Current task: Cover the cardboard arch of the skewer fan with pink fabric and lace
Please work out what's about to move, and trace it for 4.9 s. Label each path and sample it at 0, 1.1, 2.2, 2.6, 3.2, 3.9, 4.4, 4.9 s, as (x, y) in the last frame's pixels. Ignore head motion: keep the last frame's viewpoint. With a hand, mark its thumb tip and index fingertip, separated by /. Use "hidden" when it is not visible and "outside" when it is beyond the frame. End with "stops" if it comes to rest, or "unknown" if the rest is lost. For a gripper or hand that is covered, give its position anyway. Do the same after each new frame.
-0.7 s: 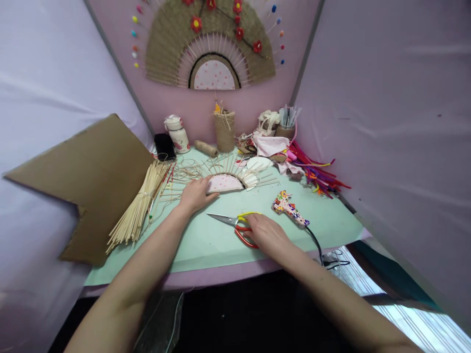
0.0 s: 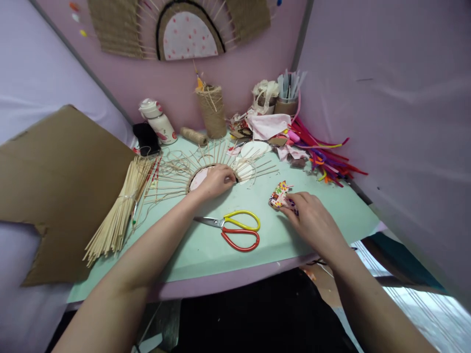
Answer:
skewer fan with pink fabric arch: (213, 178) (215, 174) (205, 139) (206, 169) (209, 174) (212, 178) stops
floral hot glue gun: (282, 199) (275, 181) (250, 142) (291, 195) stops
left hand: (240, 180)/(243, 181) (235, 183)/(240, 173) (213, 144)/(221, 140) (233, 176)/(237, 174) (200, 189)/(188, 162) (200, 191)/(195, 169) (201, 191)/(196, 170) (200, 173)/(205, 155)
right hand: (290, 205)/(295, 197) (274, 190)/(279, 198) (249, 152)/(261, 168) (305, 198)/(301, 190) (246, 178)/(244, 171) (241, 179)/(238, 180) stops

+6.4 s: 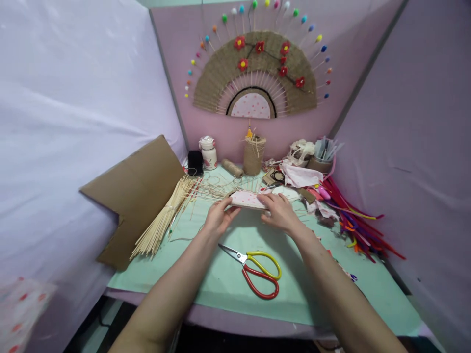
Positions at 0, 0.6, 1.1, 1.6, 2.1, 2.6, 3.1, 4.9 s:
skewer fan with pink fabric arch: (247, 199) (290, 131) (346, 104) (341, 130) (270, 149) (254, 159) (245, 162) (250, 210)
white lace strip: hidden hidden (241, 160) (208, 161) (209, 178) (203, 184) (210, 206) (199, 218)
left hand: (240, 198)/(238, 197) (225, 183)/(220, 180) (248, 173)/(238, 164) (205, 150)/(204, 152) (241, 187)/(240, 184) (234, 168)/(235, 168) (224, 168)/(226, 168) (213, 218)/(206, 214)
right hand: (272, 211)/(266, 195) (301, 149)/(300, 143) (329, 127)/(341, 120) (327, 146)/(340, 137) (266, 155)/(270, 154) (247, 169)/(244, 171) (307, 184)/(315, 179) (273, 206)/(275, 210)

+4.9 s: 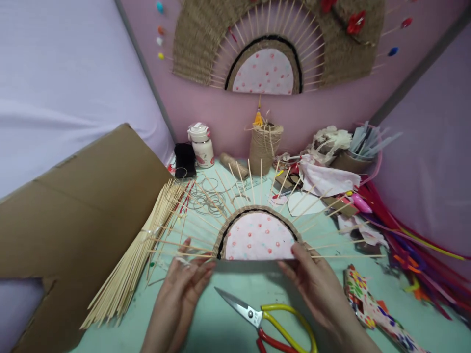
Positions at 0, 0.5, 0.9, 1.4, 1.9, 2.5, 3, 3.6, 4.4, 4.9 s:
white lace strip: (184, 259) (197, 260) (210, 260) (233, 261) (202, 260) (222, 241) (235, 215) (229, 203) stops
right hand: (300, 244)/(298, 243) (292, 258)/(291, 255) (284, 292)/(276, 252) (302, 262)/(294, 260) (325, 259)/(314, 252) (279, 258)/(272, 258) (311, 257)/(303, 258) (303, 254)/(298, 255) (296, 256)/(292, 259) (297, 256)/(293, 262)

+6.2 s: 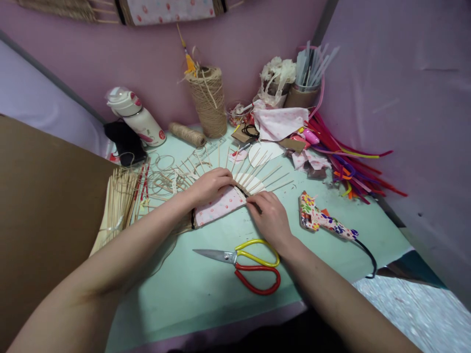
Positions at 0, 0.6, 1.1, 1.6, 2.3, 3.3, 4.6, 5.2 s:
floral hot glue gun: (320, 219) (320, 219) (316, 216) (298, 210) (274, 204) (274, 206) (269, 201) (264, 195)
white lace strip: (176, 179) (170, 182) (172, 186) (170, 196) (171, 194) (171, 199) stops
right hand: (257, 200)/(255, 202) (307, 216)/(304, 204) (327, 221)/(328, 203) (302, 220)/(311, 237) (276, 206)/(278, 223) (276, 208)/(283, 229) (269, 202)/(279, 220) (264, 195)/(277, 212)

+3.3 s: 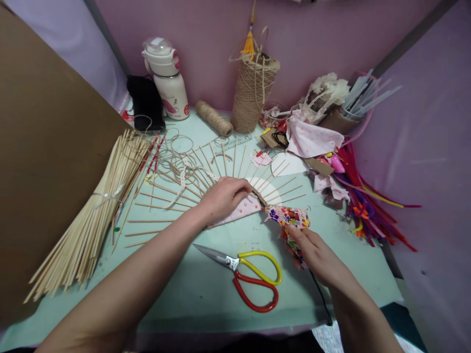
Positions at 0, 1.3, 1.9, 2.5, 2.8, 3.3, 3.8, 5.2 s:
floral hot glue gun: (290, 220) (288, 214) (285, 206) (283, 201) (281, 197) (279, 196) (275, 193) (316, 253)
white lace strip: (183, 179) (183, 177) (184, 178) (184, 178) (184, 178) (184, 178) (184, 178) (189, 168)
left hand: (255, 191)/(260, 194) (255, 191)/(260, 194) (255, 191)/(259, 194) (254, 190)/(258, 192) (252, 188)/(257, 190) (250, 185)/(255, 188) (250, 185)/(254, 187) (268, 186)/(271, 191)
right hand: (295, 223)/(292, 245) (293, 216)/(292, 236) (290, 207)/(293, 228) (286, 202)/(291, 222) (284, 199)/(291, 219) (282, 197)/(290, 216) (277, 194)/(290, 214) (287, 209)/(294, 199)

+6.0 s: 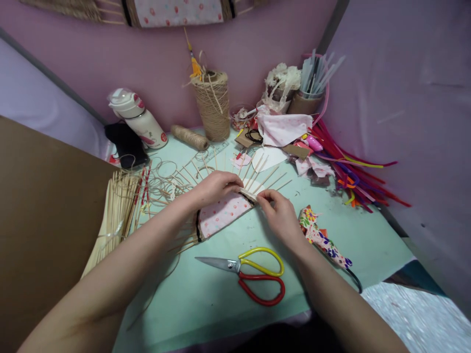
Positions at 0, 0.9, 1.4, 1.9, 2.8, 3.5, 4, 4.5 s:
left hand: (247, 187)/(250, 188) (246, 187)/(249, 190) (244, 188)/(248, 190) (239, 191)/(246, 192) (248, 202)/(257, 198) (252, 203)/(260, 199) (251, 204)/(259, 198) (228, 187)/(234, 183)
right hand: (267, 195)/(265, 199) (263, 205)/(261, 209) (261, 205)/(260, 209) (261, 205)/(260, 210) (267, 215)/(258, 202) (270, 214)/(263, 206) (270, 213)/(264, 203) (263, 213)/(256, 203)

